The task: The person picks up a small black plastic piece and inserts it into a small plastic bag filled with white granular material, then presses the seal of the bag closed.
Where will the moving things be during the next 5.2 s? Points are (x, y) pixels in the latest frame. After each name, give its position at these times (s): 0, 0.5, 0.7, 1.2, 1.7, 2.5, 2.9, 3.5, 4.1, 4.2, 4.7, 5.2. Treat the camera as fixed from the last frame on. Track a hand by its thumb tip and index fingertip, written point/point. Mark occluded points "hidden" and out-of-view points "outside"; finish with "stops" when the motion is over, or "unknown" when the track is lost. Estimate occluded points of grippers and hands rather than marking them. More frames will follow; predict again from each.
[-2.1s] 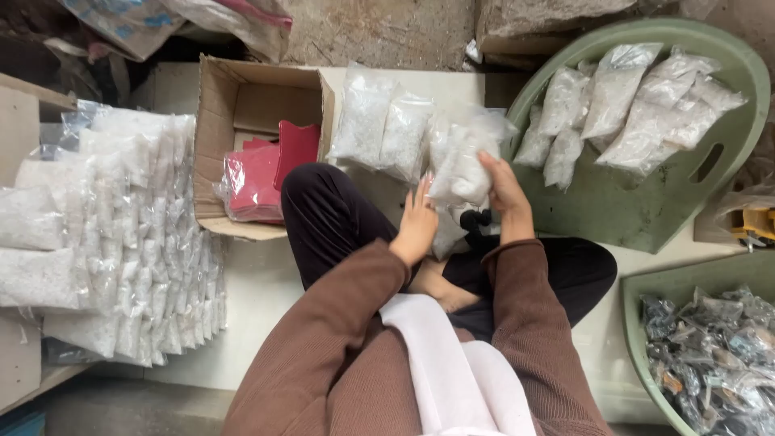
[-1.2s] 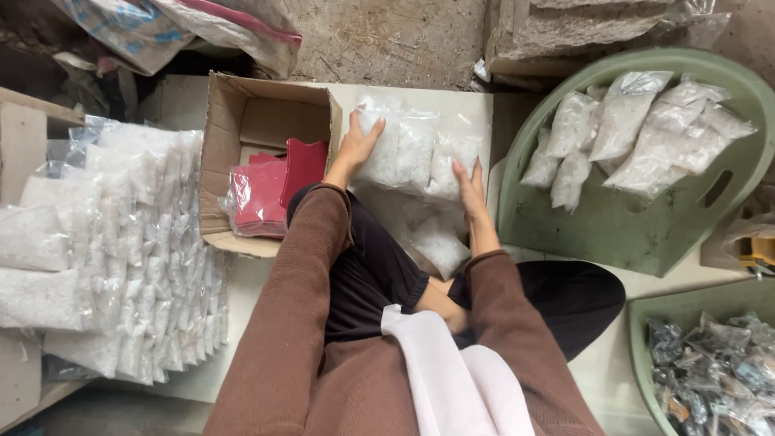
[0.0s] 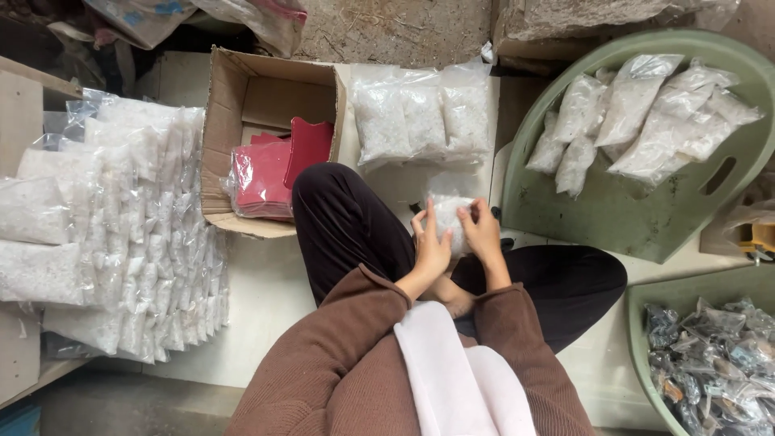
clear bag of white granules: (451, 213) (459, 110) (459, 110) (470, 108) (474, 109) (460, 104) stops
clear bag of white granules: (632, 101) (632, 101) (632, 101) (632, 101) (632, 101) (632, 101) (632, 101) (632, 101) (647, 108) (669, 107) (681, 256) (698, 323)
small black cloth-like piece: (501, 240) (501, 240) (501, 240) (501, 240) (501, 240) (491, 239) (568, 270) (639, 287) (617, 276) (621, 273) (709, 315) (716, 355)
left hand: (449, 234)/(430, 202) (426, 115)/(421, 89) (424, 117)/(419, 89) (443, 127)/(441, 100) (453, 139)/(455, 111) (470, 241)/(485, 228) (556, 253)/(561, 247) (614, 151)/(606, 140) (647, 94)/(638, 96) (666, 102)/(653, 105) (682, 227)/(670, 233) (703, 307)/(680, 316)
right hand: (460, 208)/(468, 207) (479, 95)/(480, 101) (478, 95)/(493, 84) (492, 99)/(495, 98) (497, 110)/(507, 102) (551, 242)/(558, 239) (566, 263)/(591, 244) (666, 290)/(652, 279) (648, 280)/(649, 268) (643, 287)/(651, 270) (678, 312)/(736, 314) (717, 353)/(747, 340)

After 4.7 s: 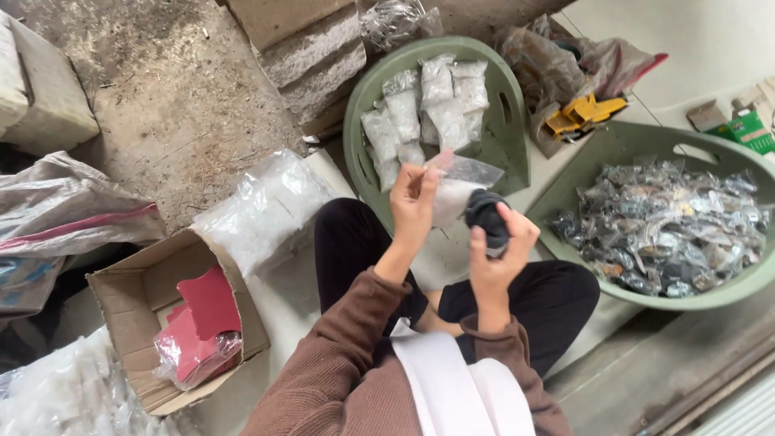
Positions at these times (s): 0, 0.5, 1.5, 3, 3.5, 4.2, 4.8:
clear bag of white granules: (453, 190) (473, 260) (456, 233) (458, 254) (443, 246) (462, 285) (447, 280)
small black cloth-like piece: (487, 217) (482, 245) (470, 263) (507, 281) (489, 267) (475, 225) (471, 219)
left hand: (433, 174)/(432, 182) (451, 220)/(455, 234) (415, 198)/(422, 209) (415, 205)/(434, 200) (398, 195)/(428, 195) (452, 233)/(480, 208) (418, 235)/(462, 204)
right hand: (472, 228)/(502, 203) (489, 241)/(493, 220) (483, 254)/(483, 237) (488, 266)/(511, 273) (486, 253)/(485, 246) (479, 232)/(481, 197) (474, 225)/(473, 194)

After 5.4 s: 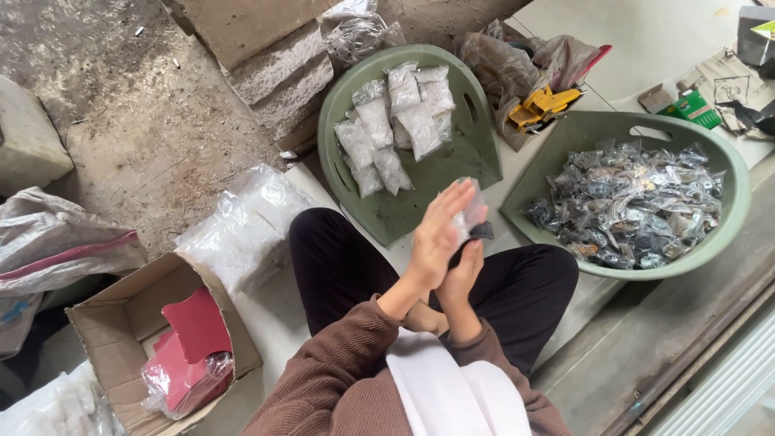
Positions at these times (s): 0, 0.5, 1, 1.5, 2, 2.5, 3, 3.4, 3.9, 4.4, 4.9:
clear bag of white granules: (467, 216) (440, 250) (428, 236) (418, 249) (424, 254) (420, 255) (421, 262) (416, 273) (413, 272) (415, 255) (410, 239)
small black cloth-like piece: (473, 237) (465, 216) (484, 231) (437, 212) (438, 224) (442, 232) (451, 237) (449, 241) (440, 248) (452, 236) (463, 219)
left hand: (474, 239)/(470, 188) (441, 232)/(444, 262) (436, 215)/(445, 204) (423, 213)/(431, 203) (432, 231)/(438, 235) (431, 229)/(440, 212) (434, 230)/(444, 248) (429, 242)/(443, 246) (424, 242)/(430, 264) (426, 213)/(438, 238) (416, 192)/(447, 207)
right hand: (481, 237)/(463, 218) (467, 209)/(468, 177) (481, 217)/(487, 197) (430, 220)/(431, 192) (431, 224)/(425, 211) (427, 230)/(433, 229) (428, 243)/(447, 245) (428, 252)/(425, 250) (419, 269)/(423, 262) (432, 272)/(448, 255) (448, 248)/(459, 224)

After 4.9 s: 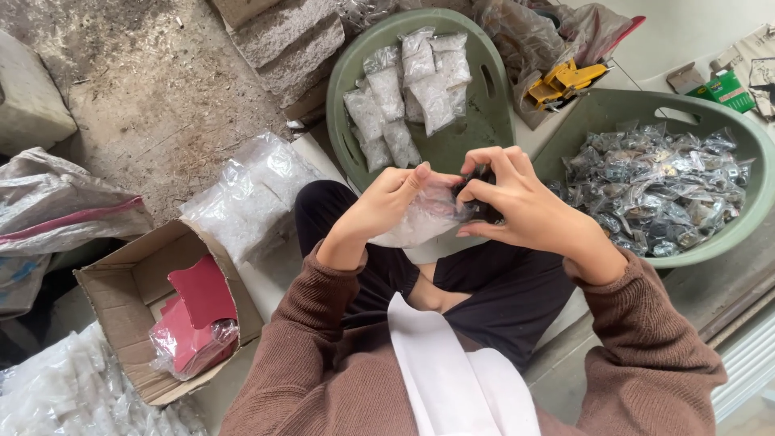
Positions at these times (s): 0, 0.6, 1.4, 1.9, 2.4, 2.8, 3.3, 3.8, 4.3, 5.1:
clear bag of white granules: (420, 216) (428, 214) (426, 175) (428, 163) (431, 166) (433, 165) (418, 162) (370, 165) (231, 197) (252, 195)
small black cloth-like piece: (477, 197) (478, 190) (452, 207) (451, 201) (469, 208) (484, 202) (455, 214) (415, 219) (268, 232) (277, 247)
left hand: (429, 166)/(460, 184) (442, 155)/(454, 190) (363, 135)/(410, 115) (359, 147)/(395, 123) (339, 150)/(378, 109) (432, 186)/(421, 164) (417, 180)/(403, 162) (365, 179)/(346, 164) (215, 207)/(172, 199) (224, 230)/(194, 224)
right hand: (459, 227)/(472, 203) (453, 218)/(456, 211) (442, 224)/(451, 201) (467, 195)/(466, 168) (490, 183)/(484, 176) (497, 181)/(503, 173) (463, 195)/(470, 186) (420, 178)/(417, 179) (247, 222)/(237, 195) (251, 227)/(243, 216)

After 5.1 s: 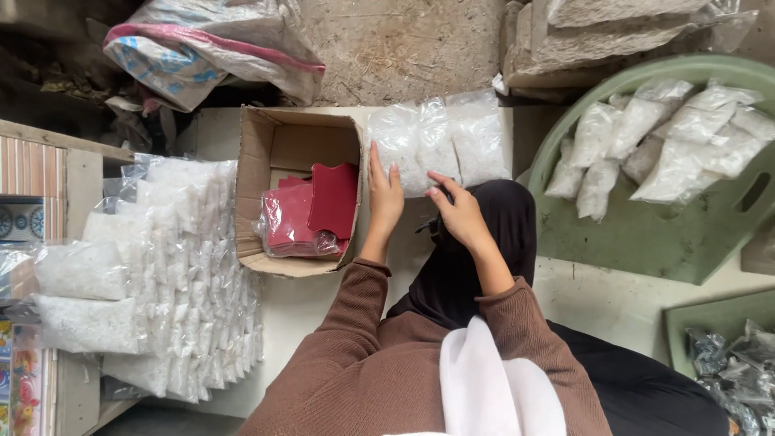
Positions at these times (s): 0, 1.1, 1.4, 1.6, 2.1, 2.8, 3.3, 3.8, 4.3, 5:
clear bag of white granules: (593, 133) (593, 133) (599, 135) (600, 151) (730, 284) (773, 336) (744, 298) (767, 347) (736, 316) (763, 322)
small black cloth-like piece: (438, 224) (597, 235) (602, 250) (618, 272) (660, 333) outside outside outside (751, 351) (753, 362)
left hand: (394, 166)/(373, 142) (576, 162)/(555, 164) (579, 164)/(563, 170) (591, 162)/(577, 171) (666, 302)/(650, 298) outside/(737, 254) (717, 256)/(729, 256) (689, 302)/(674, 317) (677, 279)/(673, 255) (721, 304)/(685, 261)
right hand: (431, 190)/(426, 172) (630, 206)/(620, 195) (639, 223)/(630, 210) (656, 247)/(646, 232) (722, 297)/(695, 279) outside outside outside outside (719, 352)/(740, 355)

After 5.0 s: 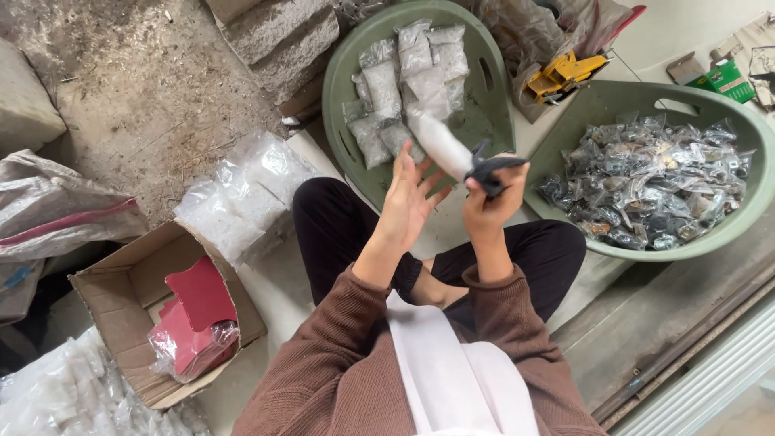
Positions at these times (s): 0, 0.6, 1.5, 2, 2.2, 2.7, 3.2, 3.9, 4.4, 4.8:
clear bag of white granules: (440, 143) (424, 182) (427, 182) (444, 154) (427, 194) (433, 160) (432, 185) (429, 167) (421, 169) (439, 187)
small black cloth-like piece: (490, 171) (439, 152) (435, 147) (437, 156) (427, 160) (424, 175) (440, 153) (484, 185) (481, 192) (468, 188)
left hand: (408, 151)/(414, 141) (408, 151)/(447, 143) (406, 159)/(437, 148) (408, 155)/(438, 151) (420, 162)/(446, 159) (411, 154)/(443, 152) (422, 167)/(425, 159) (383, 135)/(414, 130) (411, 142)/(418, 137) (440, 159)/(446, 155)
right hand: (465, 181)/(488, 173) (429, 138)/(440, 118) (450, 135)/(459, 98) (399, 179)/(394, 142) (435, 143)/(444, 103) (410, 191)/(412, 156) (461, 142)/(471, 110) (478, 185)/(472, 174) (486, 186)/(480, 155) (453, 156)/(457, 139)

